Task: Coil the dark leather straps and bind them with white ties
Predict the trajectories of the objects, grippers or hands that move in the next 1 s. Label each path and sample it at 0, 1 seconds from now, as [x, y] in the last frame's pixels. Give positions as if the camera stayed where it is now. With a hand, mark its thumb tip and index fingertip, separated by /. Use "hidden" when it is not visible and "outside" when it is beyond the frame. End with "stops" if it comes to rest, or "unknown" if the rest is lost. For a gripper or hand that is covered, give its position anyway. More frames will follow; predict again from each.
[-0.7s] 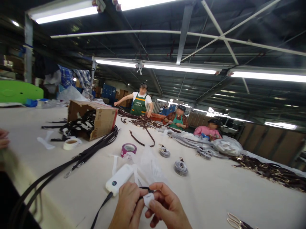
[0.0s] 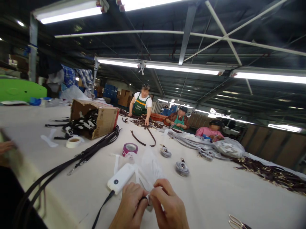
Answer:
coiled dark leather strap: [143, 200] [161, 210]
white tie strip: [149, 200] [155, 184]
left hand: [147, 200]/[149, 205] [159, 177]/[158, 191]
right hand: [153, 193]/[152, 205] [158, 157]/[160, 162]

